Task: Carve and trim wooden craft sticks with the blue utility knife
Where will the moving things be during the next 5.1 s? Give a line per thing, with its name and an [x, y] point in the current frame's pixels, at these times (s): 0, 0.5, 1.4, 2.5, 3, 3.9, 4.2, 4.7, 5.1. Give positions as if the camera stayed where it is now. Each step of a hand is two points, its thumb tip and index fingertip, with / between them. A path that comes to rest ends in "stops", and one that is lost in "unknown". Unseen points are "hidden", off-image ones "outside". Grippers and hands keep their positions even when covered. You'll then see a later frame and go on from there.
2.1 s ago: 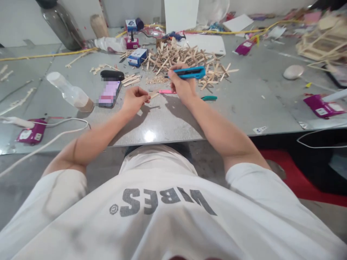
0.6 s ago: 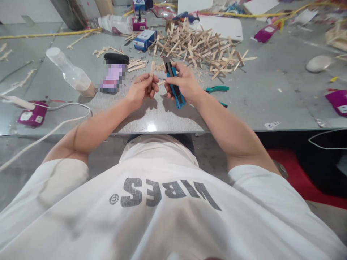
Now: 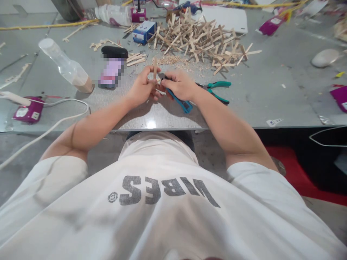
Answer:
blue utility knife: [176, 95] [176, 98] [174, 99] [176, 105] [179, 105] [180, 99] stops
wooden craft stick: [155, 72] [157, 73] [157, 73] [158, 77] [159, 79] [158, 73] stops
left hand: [160, 79]/[160, 72] [156, 82]/[161, 75] [160, 82]/[161, 75] [154, 89]/[161, 80] [158, 92]/[162, 86] [158, 82]/[163, 70] [159, 82]/[164, 71] stops
right hand: [154, 79]/[166, 87] [153, 78]/[162, 87] [153, 77]/[163, 87] [160, 88]/[162, 91] [159, 90]/[162, 92] [156, 80]/[163, 88] [154, 80]/[163, 90] [156, 77]/[163, 85] [158, 81]/[163, 88]

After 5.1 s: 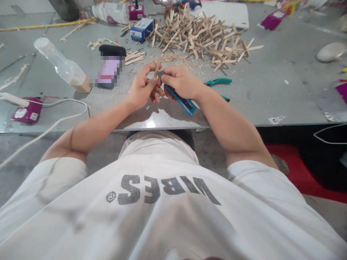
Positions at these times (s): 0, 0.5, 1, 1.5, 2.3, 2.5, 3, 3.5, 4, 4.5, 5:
left hand: [159, 78]/[161, 69] [158, 81]/[160, 69] [156, 88]/[162, 78] [156, 81]/[161, 71] [160, 79]/[164, 71] [161, 77]/[162, 68] [161, 79]/[162, 70] [159, 78]/[162, 69] [158, 79]/[157, 75] stops
right hand: [157, 80]/[162, 87] [157, 80]/[162, 89] [158, 87]/[161, 92] [158, 84]/[162, 90] [156, 82]/[165, 92] [153, 81]/[165, 88] [157, 82]/[166, 89] [156, 81]/[164, 87] [159, 79]/[163, 85] stops

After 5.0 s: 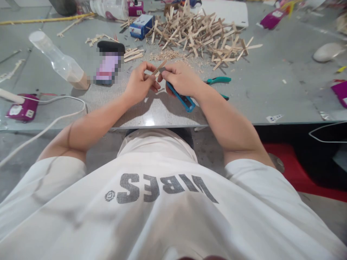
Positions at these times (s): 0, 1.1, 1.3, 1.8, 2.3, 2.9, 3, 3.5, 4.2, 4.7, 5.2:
blue utility knife: [178, 93] [177, 90] [178, 93] [176, 95] [176, 89] [176, 92] [175, 93] [175, 95] [176, 97] [176, 101] [177, 97]
wooden craft stick: [158, 69] [158, 69] [158, 66] [157, 68] [158, 70] [157, 59] [156, 62] [157, 65] [158, 72] stops
left hand: [157, 77]/[155, 73] [161, 76]/[155, 73] [160, 76]/[155, 72] [159, 77]/[152, 74] [158, 71]/[149, 75] [160, 72]/[150, 72] [160, 72]/[151, 71] [161, 75]/[153, 72] [163, 79]/[152, 79] [159, 83]/[152, 80] [158, 79]/[155, 83]
right hand: [158, 76]/[162, 83] [157, 68]/[162, 79] [156, 74]/[162, 82] [152, 77]/[161, 85] [156, 67]/[163, 76] [154, 71]/[160, 78] [153, 73]/[160, 79] [152, 73]/[155, 78] [154, 81]/[163, 83] [160, 86]/[162, 86] [160, 81]/[162, 84]

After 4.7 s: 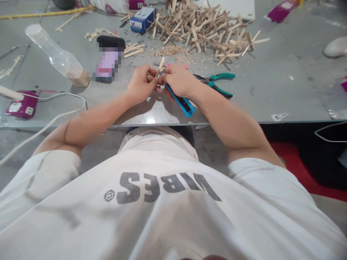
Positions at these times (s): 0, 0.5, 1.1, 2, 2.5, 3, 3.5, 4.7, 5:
blue utility knife: [178, 98] [178, 94] stops
left hand: [160, 80]/[153, 77] [159, 76]/[156, 80] [159, 76]/[155, 80] [160, 75]/[156, 80] [161, 73]/[155, 78] stops
right hand: [161, 83]/[163, 83] [161, 78]/[163, 81] [161, 77]/[163, 80] [162, 78]/[163, 81] [162, 76]/[165, 80] [159, 75]/[162, 78] [162, 78]/[165, 79] [159, 76]/[161, 80] [158, 75]/[162, 81]

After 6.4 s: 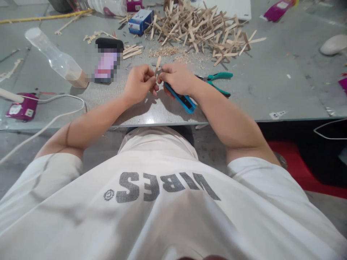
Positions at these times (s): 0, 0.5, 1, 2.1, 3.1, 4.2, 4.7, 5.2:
blue utility knife: [178, 95] [178, 90] [176, 90] [177, 90] [176, 78] [175, 94] stops
left hand: [161, 79]/[152, 81] [162, 74]/[151, 77] [159, 73]/[152, 76] [161, 74]/[155, 76] [158, 78]/[154, 76] [164, 73]/[153, 73] [166, 74]/[152, 73] [167, 75]/[152, 76]
right hand: [160, 80]/[162, 84] [158, 76]/[163, 81] [160, 74]/[165, 78] [156, 73]/[163, 79] [157, 60]/[166, 63] [152, 75]/[159, 81] [152, 77]/[158, 81] [156, 80]/[157, 82]

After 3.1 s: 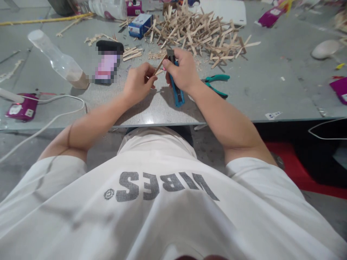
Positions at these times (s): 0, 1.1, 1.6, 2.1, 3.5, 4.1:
blue utility knife: [175, 79] [174, 95] [174, 96] [175, 97] [176, 102] [178, 98]
wooden craft stick: [160, 65] [155, 69] [155, 72] [156, 72] [157, 76] [157, 72]
left hand: [158, 80]/[154, 78] [163, 75]/[152, 74] [166, 76]/[152, 75] [166, 77]/[152, 77] [155, 91]/[152, 88] [163, 85]/[154, 83]
right hand: [157, 62]/[166, 65] [152, 77]/[158, 82] [152, 78]/[157, 82] [156, 81]/[157, 83] [159, 88]/[160, 91] [157, 83]/[159, 90]

